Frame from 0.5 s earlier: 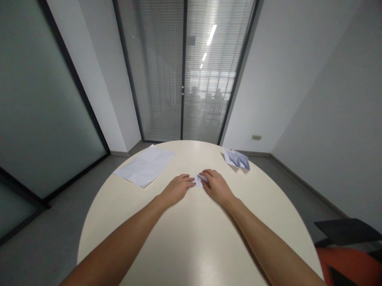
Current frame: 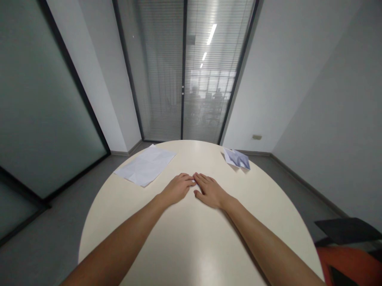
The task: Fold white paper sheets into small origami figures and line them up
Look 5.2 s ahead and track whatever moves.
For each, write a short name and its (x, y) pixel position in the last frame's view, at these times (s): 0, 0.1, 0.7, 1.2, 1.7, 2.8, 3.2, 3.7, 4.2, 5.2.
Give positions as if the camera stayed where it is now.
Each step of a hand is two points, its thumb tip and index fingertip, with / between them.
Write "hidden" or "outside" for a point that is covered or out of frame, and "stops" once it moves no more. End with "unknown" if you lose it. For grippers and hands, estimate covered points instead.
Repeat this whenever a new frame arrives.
left hand: (190, 186)/(198, 185) (190, 186)/(198, 185) (192, 186)/(197, 184) (191, 185)/(196, 182) (191, 185)/(194, 184) (190, 189)/(197, 188) (190, 185)/(191, 187) (188, 183)/(189, 184) (188, 182)/(189, 183) (192, 189)/(192, 186)
right hand: (195, 192)/(194, 176) (196, 192)/(194, 175) (193, 190)/(195, 175) (202, 187)/(199, 176) (207, 187)/(202, 184) (207, 190)/(201, 191) (213, 188)/(210, 189) (215, 186)/(211, 184) (215, 182)/(213, 182) (208, 177)/(206, 174)

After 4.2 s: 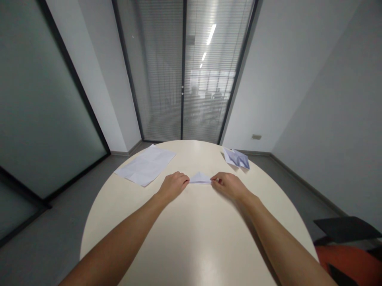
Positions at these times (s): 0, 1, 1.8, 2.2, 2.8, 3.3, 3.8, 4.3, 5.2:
left hand: (188, 181)/(188, 183) (192, 188)/(192, 186) (192, 188)/(195, 187) (194, 189)/(193, 190) (194, 190)/(198, 181) (194, 189)/(196, 176) (195, 189)/(196, 177) (190, 183)/(192, 178) (191, 177)/(192, 172)
right hand: (214, 181)/(212, 181) (207, 176)/(205, 174) (200, 189)/(196, 189) (200, 192)/(195, 180) (198, 193)/(196, 176) (196, 190)/(195, 175) (198, 191)/(196, 178) (202, 185)/(200, 184) (202, 180)/(200, 178)

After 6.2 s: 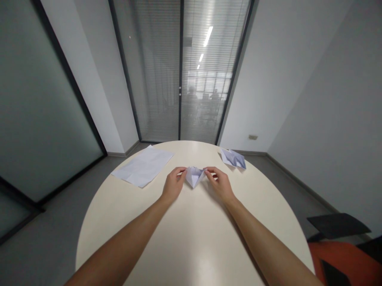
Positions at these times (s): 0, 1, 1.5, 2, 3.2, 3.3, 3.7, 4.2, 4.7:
small white folded paper boat: (194, 176) (194, 168) (194, 171) (200, 178) (196, 184) (198, 185) (195, 182) (214, 159) (219, 161)
left hand: (186, 171)/(188, 171) (176, 165)/(176, 168) (178, 167)/(179, 168) (187, 173)/(190, 171) (191, 187)/(193, 179) (189, 184)/(192, 178) (184, 179)/(186, 170) (182, 179)/(177, 165) (180, 181)/(174, 168)
right hand: (206, 171)/(203, 171) (213, 166)/(213, 167) (207, 175)/(210, 167) (202, 184)/(200, 169) (203, 192)/(195, 180) (206, 192)/(198, 181) (211, 184)/(205, 181) (227, 170)/(225, 166) (229, 170)/(229, 167)

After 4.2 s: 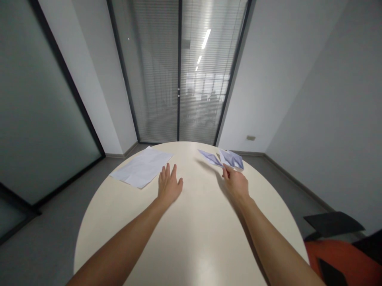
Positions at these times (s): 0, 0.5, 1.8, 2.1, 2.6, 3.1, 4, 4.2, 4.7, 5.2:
white paper sheet: (142, 166) (142, 166) (158, 174) (165, 179) (191, 202) (200, 219) (194, 207) (197, 204) (196, 208) (200, 215)
left hand: (180, 179)/(175, 166) (178, 181)/(172, 169) (184, 181)/(181, 178) (184, 185)/(179, 174) (190, 189)/(191, 183) (193, 194)/(196, 184) (186, 183)/(188, 178) (191, 188)/(192, 179) (193, 195)/(192, 181) (192, 192)/(193, 181)
right hand: (224, 170)/(223, 166) (226, 169)/(227, 167) (224, 173)/(223, 165) (210, 174)/(207, 168) (199, 187)/(196, 183) (195, 190)/(190, 180) (191, 194)/(190, 180) (192, 193)/(192, 178) (202, 184)/(201, 175) (197, 188)/(192, 179)

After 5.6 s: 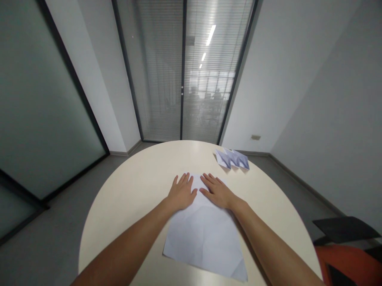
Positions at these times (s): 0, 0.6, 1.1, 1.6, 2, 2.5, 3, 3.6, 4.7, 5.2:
white paper sheet: (201, 217) (198, 208) (196, 196) (195, 185) (195, 183) (196, 183) (194, 183) (188, 175) (191, 171) (193, 172)
left hand: (196, 189)/(193, 178) (190, 183)/(185, 172) (193, 186)/(191, 177) (193, 188)/(192, 177) (189, 183)/(185, 172) (198, 195)/(198, 181) (191, 187)/(186, 176) (193, 194)/(192, 180) (189, 189)/(189, 190) (181, 177)/(183, 181)
right hand: (201, 190)/(201, 177) (195, 195)/(196, 179) (198, 191)/(197, 179) (197, 193)/(196, 179) (200, 192)/(200, 178) (202, 191)/(200, 178) unknown

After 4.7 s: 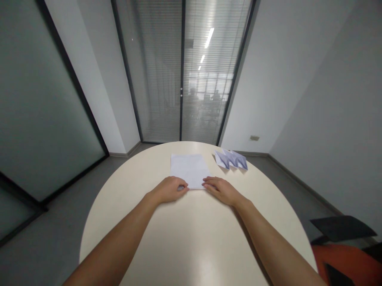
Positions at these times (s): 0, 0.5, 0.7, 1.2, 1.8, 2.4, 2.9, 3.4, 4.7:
white paper sheet: (190, 172) (193, 172) (193, 172) (194, 171) (194, 169) (192, 176) (194, 180) (198, 195) (196, 188)
left hand: (188, 189)/(189, 190) (181, 178)/(182, 182) (181, 175)/(182, 177) (181, 174)/(180, 168) (178, 169)/(177, 168) (174, 172)/(173, 168) (187, 188)/(185, 171) (196, 196)/(196, 182) (188, 186)/(191, 178)
right hand: (205, 186)/(200, 184) (209, 179)/(207, 174) (210, 180)/(210, 175) (214, 174)/(218, 177) (213, 175)/(214, 167) (212, 178)/(213, 166) (212, 180)/(211, 170) (196, 190)/(194, 179) (203, 188)/(204, 177)

